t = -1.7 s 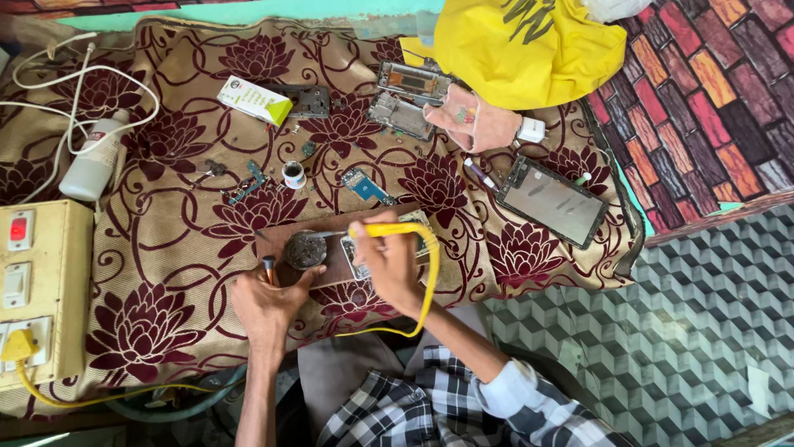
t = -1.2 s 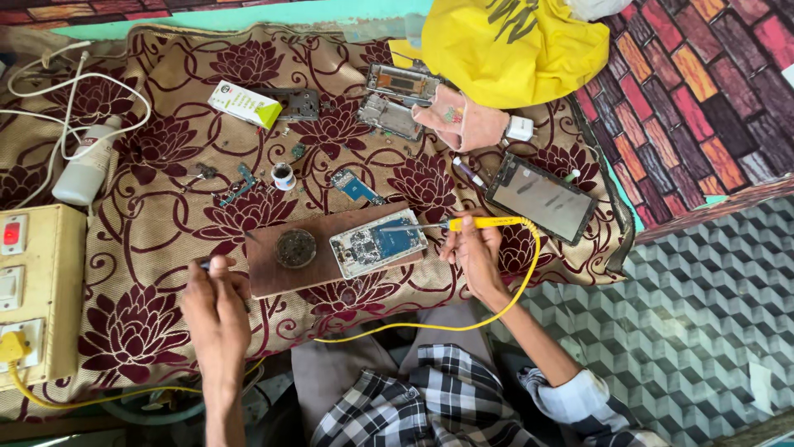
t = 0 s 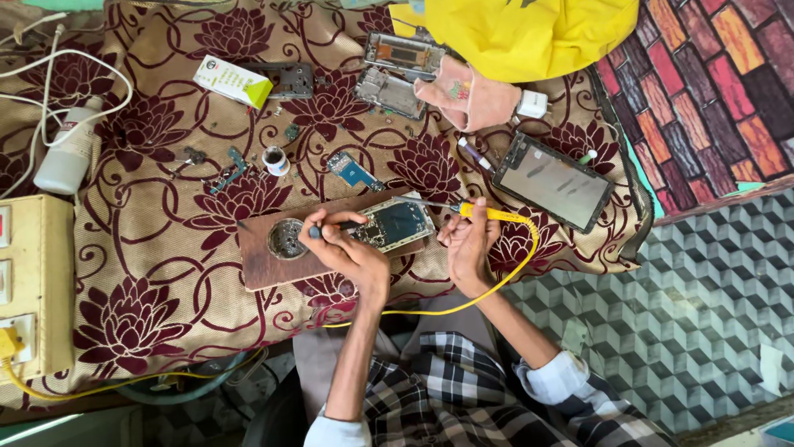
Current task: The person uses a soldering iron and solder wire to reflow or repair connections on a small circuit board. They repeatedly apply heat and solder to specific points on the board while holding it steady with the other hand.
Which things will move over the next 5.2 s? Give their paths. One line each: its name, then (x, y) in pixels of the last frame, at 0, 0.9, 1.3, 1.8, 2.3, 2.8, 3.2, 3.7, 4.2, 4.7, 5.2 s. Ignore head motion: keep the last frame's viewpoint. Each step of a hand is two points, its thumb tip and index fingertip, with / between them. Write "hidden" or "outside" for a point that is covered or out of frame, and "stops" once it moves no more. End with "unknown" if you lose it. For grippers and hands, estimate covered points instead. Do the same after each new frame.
yellow soldering iron: (478, 212) (465, 224) (459, 229) (461, 231) (449, 236) (432, 232) (434, 229) (446, 233) (459, 240) (454, 229) (435, 210)
small screwdriver with blue-grey cap: (316, 232) (312, 236) (305, 248) (315, 239) (315, 235) (315, 236) (315, 237) (320, 240) (320, 243) (326, 246) (329, 246)
opened white phone with blue circuit board: (388, 225) (385, 230) (381, 230) stops
left hand: (323, 234)/(325, 214) (323, 234)/(326, 224) (319, 245)/(320, 233) (324, 237)/(329, 227) (323, 233)/(330, 230) (324, 233)/(330, 234) (326, 234)/(331, 237) (328, 236)/(332, 237) (328, 239)/(333, 237) (336, 242)/(340, 236) (338, 245)/(339, 233)
right hand: (485, 203)/(467, 202) (464, 212)/(456, 222) (456, 220)/(453, 230) (454, 222)/(453, 232) (434, 224)/(444, 238) (419, 229)/(425, 232) (415, 228)/(419, 231) (435, 225)/(440, 238) (459, 233)/(454, 242) (447, 217)/(450, 233) (418, 206)/(428, 222)

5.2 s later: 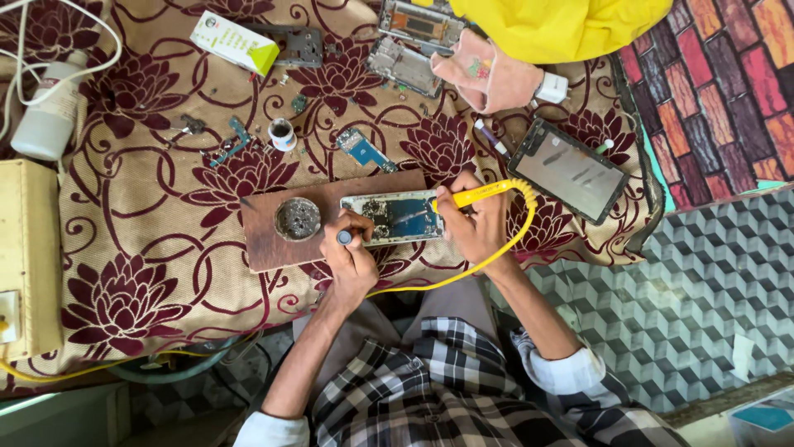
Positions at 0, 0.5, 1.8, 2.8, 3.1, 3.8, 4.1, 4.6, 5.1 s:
yellow soldering iron: (457, 200) (465, 220) (464, 217) (463, 214) (452, 199) (452, 191) (458, 192) (456, 195) (477, 213)
small screwdriver with blue-grey cap: (345, 236) (338, 233) (344, 233) (330, 248) (348, 255) (340, 246) stops
left hand: (355, 236)/(355, 222) (350, 231)/(351, 220) (354, 231)/(354, 224) (345, 249)/(344, 235) (358, 247)/(355, 237) stops
right hand: (439, 195)/(449, 212) (454, 209)/(456, 223) (458, 209)/(456, 222) (460, 203)/(459, 215) (437, 192)/(447, 209) (432, 186)/(451, 191) (440, 189)/(449, 202) (445, 185)/(447, 202) (474, 202)/(463, 211)

